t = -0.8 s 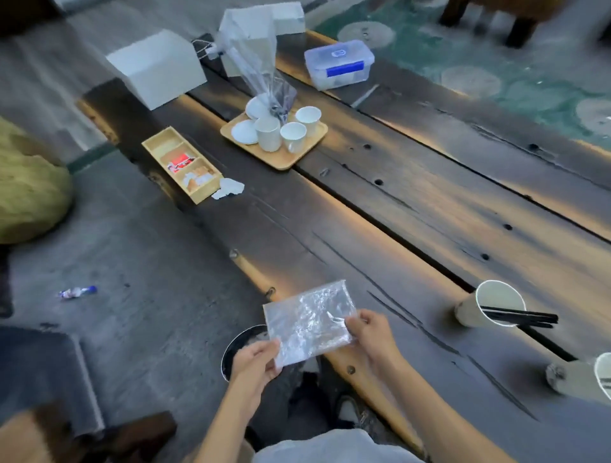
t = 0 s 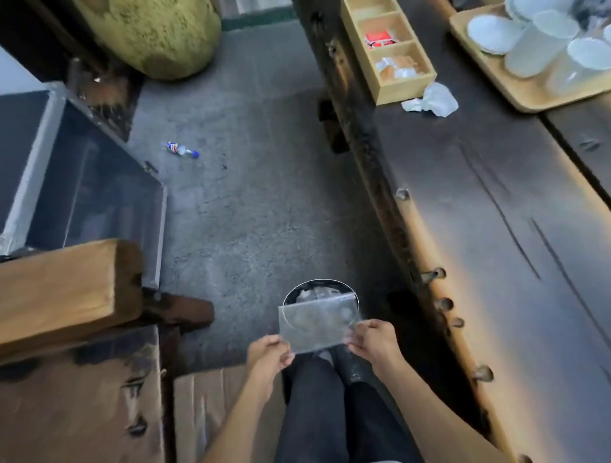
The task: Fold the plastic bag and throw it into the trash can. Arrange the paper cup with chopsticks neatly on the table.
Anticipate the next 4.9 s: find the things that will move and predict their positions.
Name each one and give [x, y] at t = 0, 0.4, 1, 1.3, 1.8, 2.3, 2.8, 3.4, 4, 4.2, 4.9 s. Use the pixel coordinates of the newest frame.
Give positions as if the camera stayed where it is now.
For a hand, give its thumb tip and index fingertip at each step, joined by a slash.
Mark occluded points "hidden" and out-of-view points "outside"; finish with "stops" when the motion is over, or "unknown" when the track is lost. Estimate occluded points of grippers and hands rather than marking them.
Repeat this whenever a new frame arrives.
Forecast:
clear plastic bag: [320, 323] [318, 317] [319, 308] [319, 308] [319, 308] hidden hidden hidden hidden hidden hidden
left hand: [287, 351]/[288, 346] [294, 333]/[293, 327] [294, 320]/[287, 311] [299, 272]/[279, 234] outside unknown
right hand: [358, 329]/[352, 329] [345, 320]/[341, 317] [350, 309]/[345, 305] [353, 262]/[368, 240] outside unknown

